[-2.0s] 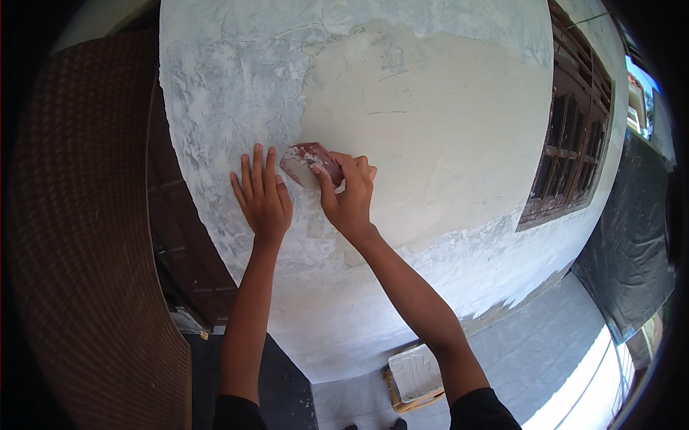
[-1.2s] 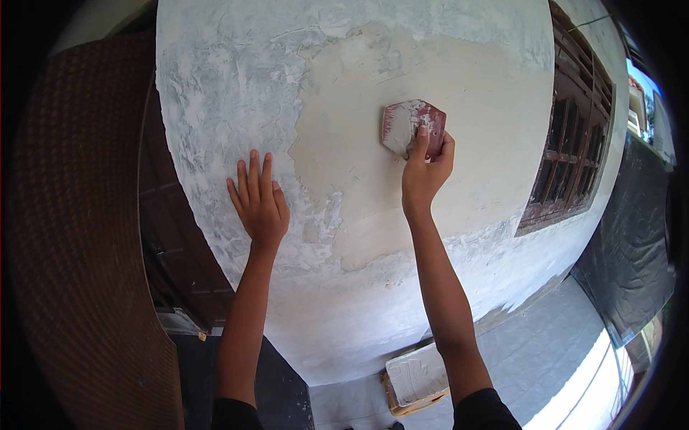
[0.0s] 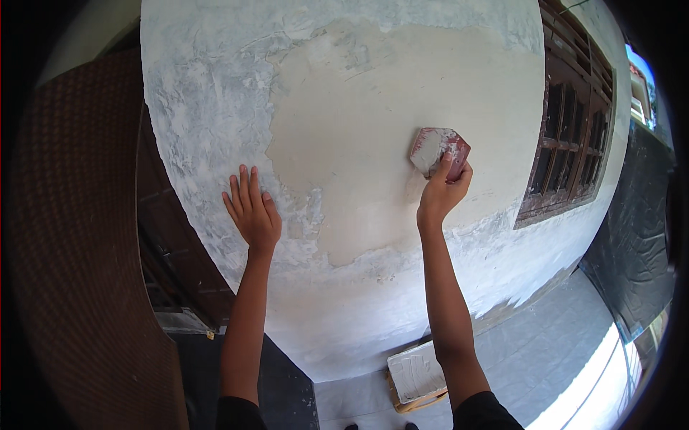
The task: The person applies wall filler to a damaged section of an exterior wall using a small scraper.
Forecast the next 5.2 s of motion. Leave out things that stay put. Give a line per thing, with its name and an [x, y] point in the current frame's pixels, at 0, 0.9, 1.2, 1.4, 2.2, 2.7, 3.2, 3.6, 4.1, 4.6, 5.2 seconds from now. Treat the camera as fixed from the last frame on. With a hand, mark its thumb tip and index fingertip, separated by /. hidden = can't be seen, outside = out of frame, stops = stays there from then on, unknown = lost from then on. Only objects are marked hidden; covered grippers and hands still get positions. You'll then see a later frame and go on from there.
red plastic scraper: [439, 154] [450, 242] [441, 294] [440, 323] [430, 363] [412, 356] [428, 395] [424, 391] [425, 390] [439, 377] [450, 334]
left hand: [267, 194]/[255, 169] [335, 280]/[326, 263] [364, 312]/[360, 301] [377, 338]/[375, 329] [394, 396]/[389, 390] [396, 397]/[390, 391] [396, 399]/[391, 393] [396, 400]/[391, 394] [394, 402]/[389, 395] [390, 390]/[384, 382] [373, 333]/[369, 322]
right hand: [443, 153]/[445, 155] [458, 239]/[455, 238] [448, 289]/[446, 287] [448, 318]/[445, 317] [437, 363]/[435, 359] [420, 358]/[414, 355] [436, 393]/[429, 393] [429, 389]/[424, 387] [426, 386]/[421, 385] [439, 375]/[433, 376] [452, 327]/[442, 327]

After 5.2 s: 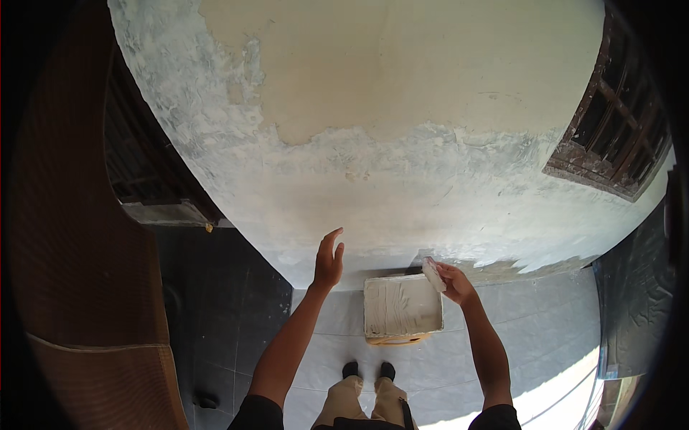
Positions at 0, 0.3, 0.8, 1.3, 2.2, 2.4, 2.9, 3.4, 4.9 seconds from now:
red plastic scraper: [434, 274] [442, 220] [417, 121] [285, 68] [259, 86] [259, 96] [264, 126] [281, 177] [352, 42]
left hand: [340, 244]/[340, 230] [308, 187]/[308, 168] [244, 111]/[240, 88] [202, 61]/[192, 36] [210, 59]/[204, 31] [210, 59]/[205, 31] stops
right hand: [438, 267]/[427, 263] [452, 219]/[439, 209] [436, 132]/[423, 117] [293, 88]/[294, 73] [267, 109]/[256, 88] [267, 119]/[257, 101] [268, 142]/[262, 126] [287, 194]/[279, 176] [347, 47]/[370, 39]

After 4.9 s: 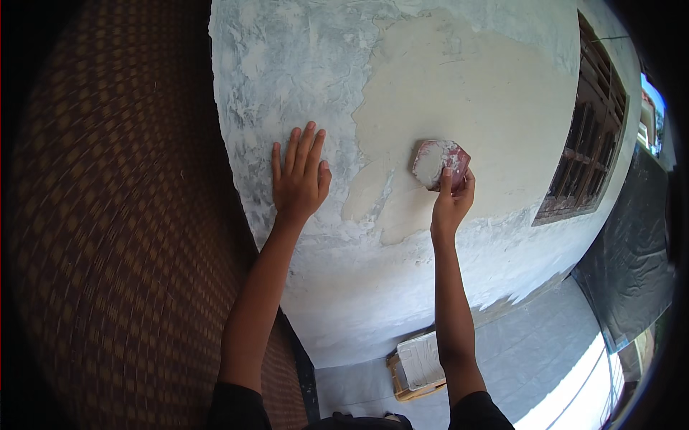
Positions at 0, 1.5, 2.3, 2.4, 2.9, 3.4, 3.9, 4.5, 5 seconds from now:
red plastic scraper: [440, 166] [409, 183] [389, 183] [404, 172] [446, 172] [352, 227] [374, 196] [434, 167] [381, 189]
right hand: [441, 170]/[450, 163] [417, 190]/[428, 181] [399, 186]/[411, 175] [409, 178]/[421, 168] [449, 176]/[456, 168] [360, 230]/[359, 215] [394, 195]/[403, 180] [432, 171]/[439, 165] [400, 188]/[411, 176]

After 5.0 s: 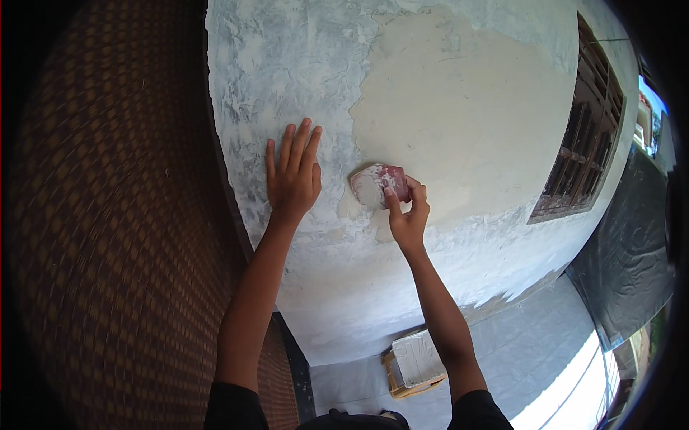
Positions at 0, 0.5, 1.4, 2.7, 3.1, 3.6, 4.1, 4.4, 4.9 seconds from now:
red plastic scraper: [379, 186] [419, 168] [468, 170] [461, 163] [429, 175] [450, 166] [434, 163] [468, 159] [446, 157]
right hand: [398, 185]/[409, 174] [427, 173]/[438, 166] [476, 174]/[482, 169] [466, 168]/[474, 165] [440, 176]/[448, 168] [461, 169]/[468, 162] [444, 167]/[452, 158] [470, 162]/[475, 160] [453, 161]/[460, 156]

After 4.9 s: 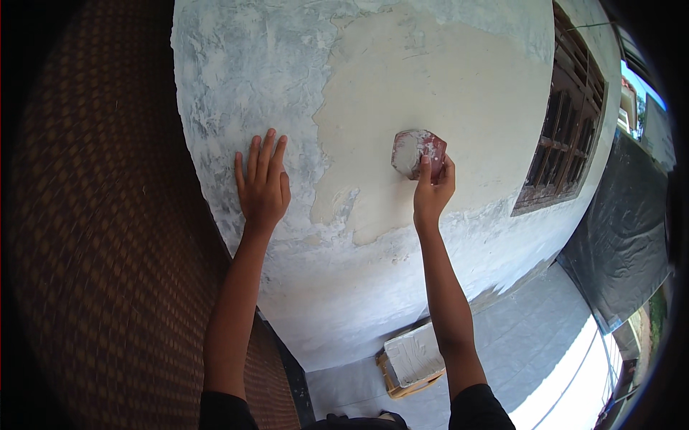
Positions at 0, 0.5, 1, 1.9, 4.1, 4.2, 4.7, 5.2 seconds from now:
red plastic scraper: [419, 155] [457, 170] [467, 166] [483, 175] [474, 173] [432, 167] [470, 166] [401, 161]
right hand: [425, 159]/[434, 153] [462, 175]/[469, 171] [472, 169]/[479, 167] [487, 177]/[493, 177] [477, 178]/[483, 174] [439, 170]/[445, 161] [475, 169]/[480, 167] [416, 164]/[423, 153]

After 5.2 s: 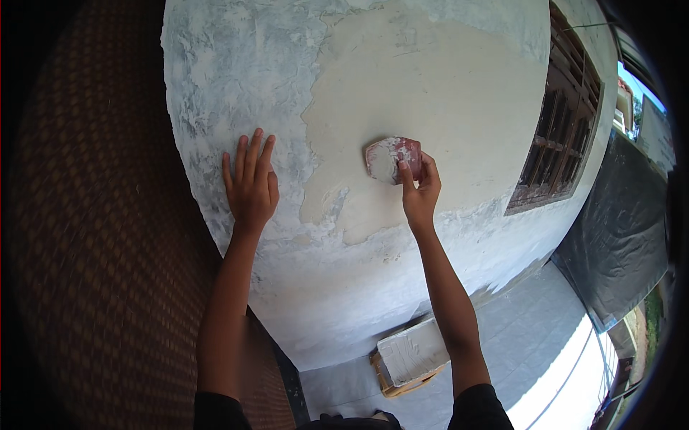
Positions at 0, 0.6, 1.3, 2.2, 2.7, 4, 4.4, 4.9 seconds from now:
red plastic scraper: [393, 160] [467, 171] [478, 179] [438, 159] [473, 171] [402, 164] [454, 170] [345, 192]
right hand: [407, 162]/[415, 151] [472, 177]/[477, 174] [483, 185]/[486, 184] [450, 164]/[454, 158] [480, 175]/[482, 172] [414, 168]/[421, 158] [455, 174]/[460, 173] [357, 200]/[367, 187]

